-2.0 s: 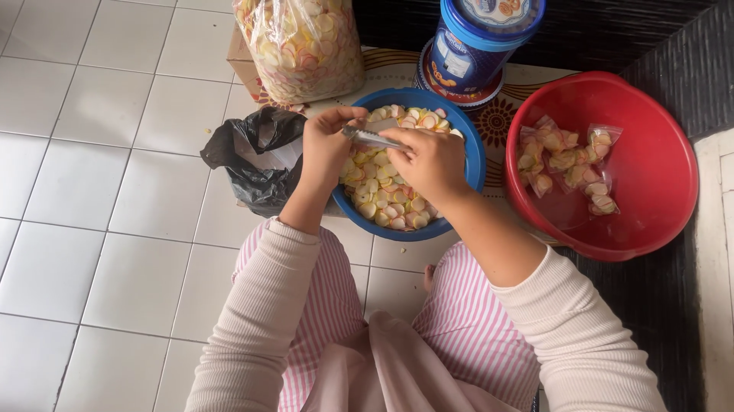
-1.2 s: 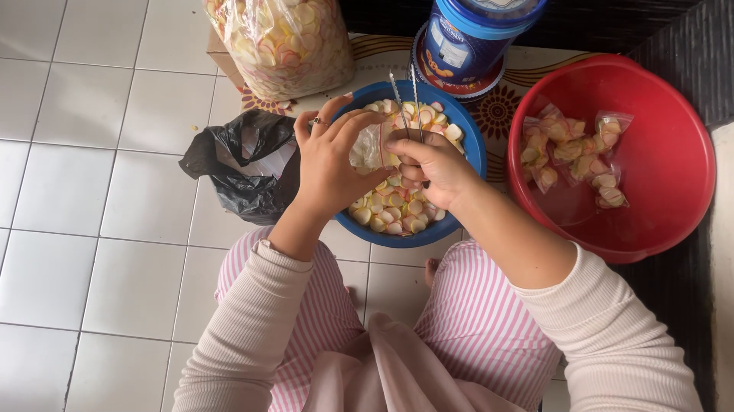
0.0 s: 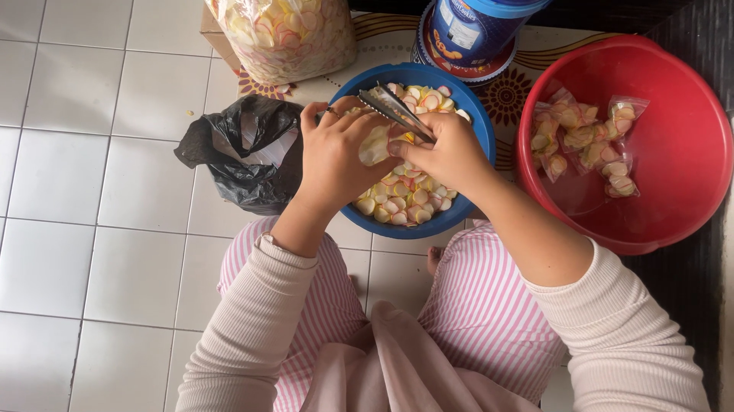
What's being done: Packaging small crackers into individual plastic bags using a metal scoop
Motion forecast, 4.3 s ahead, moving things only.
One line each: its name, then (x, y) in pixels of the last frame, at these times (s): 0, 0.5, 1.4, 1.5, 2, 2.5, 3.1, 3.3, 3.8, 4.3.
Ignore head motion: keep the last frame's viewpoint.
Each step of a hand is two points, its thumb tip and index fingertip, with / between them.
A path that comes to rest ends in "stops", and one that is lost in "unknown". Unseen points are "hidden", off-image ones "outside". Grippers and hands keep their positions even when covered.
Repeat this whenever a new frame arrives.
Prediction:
metal tongs: (399, 112) (458, 124) (426, 133) (428, 131) (437, 130) (437, 111) (455, 90) (449, 93) (461, 87) (427, 111)
small clear zip bag: (376, 144) (335, 116) (342, 118) (342, 118) (349, 126) (351, 128) (363, 121) (367, 123) (355, 110) (352, 107)
left hand: (396, 156)/(387, 124) (359, 124)/(341, 98) (369, 131)/(347, 98) (368, 131)/(346, 97) (368, 145)/(359, 110) (370, 148)/(362, 112) (388, 136)/(372, 101) (391, 137)/(375, 102) (363, 111)/(355, 84) (348, 106)/(348, 74)
right hand: (384, 144)/(421, 157) (465, 128)/(470, 97) (416, 141)/(412, 128) (421, 136)/(418, 125) (436, 131)/(435, 121) (437, 111)/(437, 106) (468, 81)/(483, 77) (459, 84)/(473, 79) (464, 83)/(476, 70) (424, 111)/(424, 104)

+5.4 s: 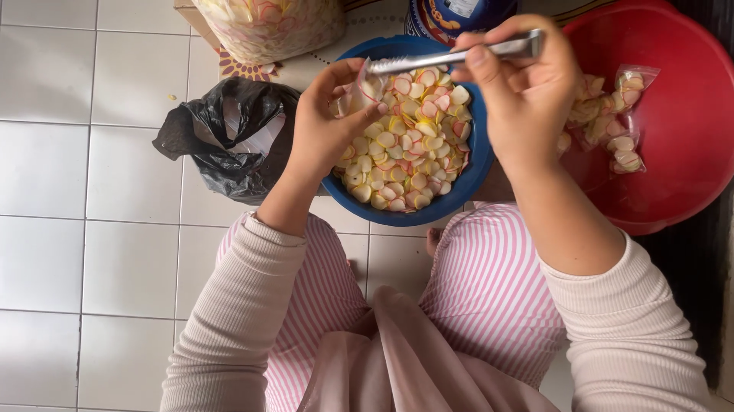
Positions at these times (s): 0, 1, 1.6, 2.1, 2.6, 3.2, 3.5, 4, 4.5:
metal tongs: (454, 57) (433, 78) (422, 85) (443, 67) (446, 66) (441, 65) (429, 64) (447, 51) (432, 61)
small clear zip bag: (359, 93) (340, 89) (347, 89) (346, 88) (363, 99) (349, 85) (352, 85) (349, 87) (361, 100)
left hand: (384, 106)/(366, 68) (362, 102)/(348, 66) (366, 104)/(351, 67) (364, 104)/(350, 69) (388, 119)/(375, 73) (367, 96)/(355, 64) (371, 98)/(360, 64) (370, 101)/(356, 68) (391, 111)/(372, 73)
right hand: (472, 48)/(493, 42) (428, 74)/(436, 62) (423, 89)/(419, 78) (446, 57)/(453, 48) (458, 48)/(471, 43) (447, 58)/(453, 44) (435, 54)/(441, 48) (456, 39)/(462, 36) (439, 52)/(453, 44)

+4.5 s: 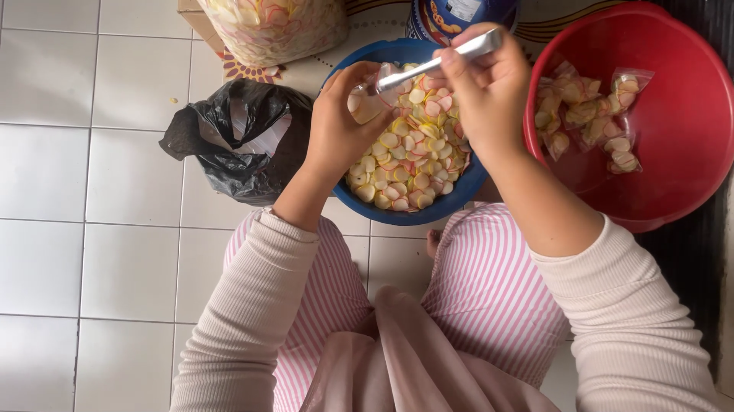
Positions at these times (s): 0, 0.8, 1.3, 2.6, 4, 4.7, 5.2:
metal tongs: (438, 62) (433, 66) (450, 50) (414, 75) (435, 80) (453, 80) (471, 55)
small clear zip bag: (367, 100) (343, 97) (335, 92) (369, 95) (357, 96) (359, 107) (381, 92)
small round cracker: hidden hidden hidden hidden hidden (409, 120) (411, 81)
left hand: (396, 111)/(378, 73) (360, 104)/(361, 73) (348, 111)/(340, 71) (393, 125)/(376, 72) (367, 103)/(345, 61) (369, 118)/(352, 86) (393, 106)/(382, 75)
right hand: (445, 53)/(458, 45) (439, 62)/(441, 51) (460, 36)/(468, 33) (417, 72)/(426, 60) (445, 63)/(450, 57) (462, 62)/(468, 60) (490, 38)/(496, 35)

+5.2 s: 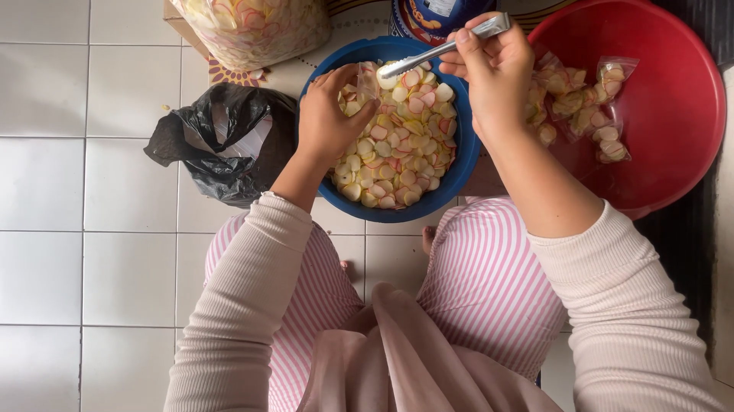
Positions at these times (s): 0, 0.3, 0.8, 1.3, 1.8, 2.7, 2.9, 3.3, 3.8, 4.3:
metal tongs: (444, 48) (444, 45) (414, 75) (408, 108) (415, 105) (452, 47) (454, 46) (417, 100) (451, 58) (464, 47)
small clear zip bag: (360, 89) (364, 92) (365, 94) (300, 53) (304, 58) (357, 78) (339, 60) (342, 66) (344, 80) (379, 104)
small round cracker: hidden hidden hidden hidden hidden hidden hidden hidden (407, 94) (393, 100)
left hand: (373, 102)/(361, 72) (379, 106)/(371, 76) (384, 106)/(371, 77) (313, 53)/(307, 42) (313, 56)/(296, 26) (380, 96)/(364, 53) (355, 75)/(332, 32) (355, 82)/(341, 37) (361, 92)/(349, 56) (395, 123)/(396, 78)
right hand: (461, 30)/(468, 27) (459, 31)/(469, 27) (416, 71)/(423, 63) (410, 95)/(414, 81) (419, 90)/(423, 81) (472, 40)/(492, 28) (464, 32)/(480, 23) (414, 99)/(413, 87) (453, 42)/(461, 42) (477, 25)/(488, 22)

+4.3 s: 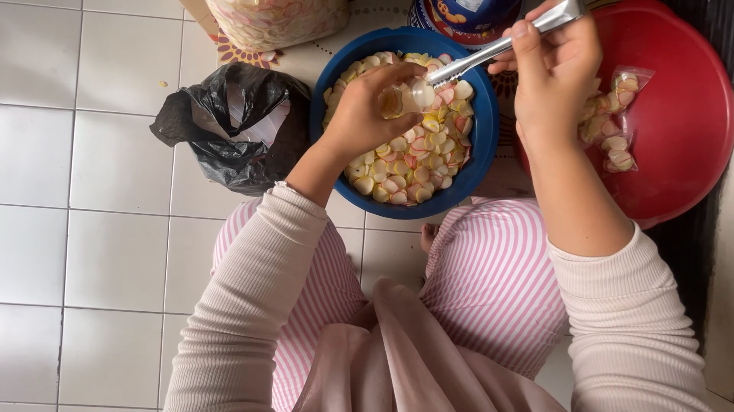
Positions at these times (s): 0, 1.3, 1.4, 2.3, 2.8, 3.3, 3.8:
metal tongs: (502, 45) (515, 36) (527, 33) (518, 28) (439, 82) (498, 37) (459, 57)
small clear zip bag: (404, 97) (370, 78) (377, 84) (375, 58) (365, 67) (384, 78) (391, 80)
left hand: (418, 118)/(424, 72) (385, 100)/(382, 50) (400, 104)/(395, 59) (388, 77)/(381, 30) (375, 74)/(370, 33) (400, 103)/(399, 57) (402, 99)/(406, 52)
right hand: (520, 22)/(530, 20) (535, 16)/(544, 12) (555, 13)/(565, 10) (548, 17)/(565, 7) (435, 77)/(438, 70) (521, 18)/(531, 15) (471, 43)/(485, 36)

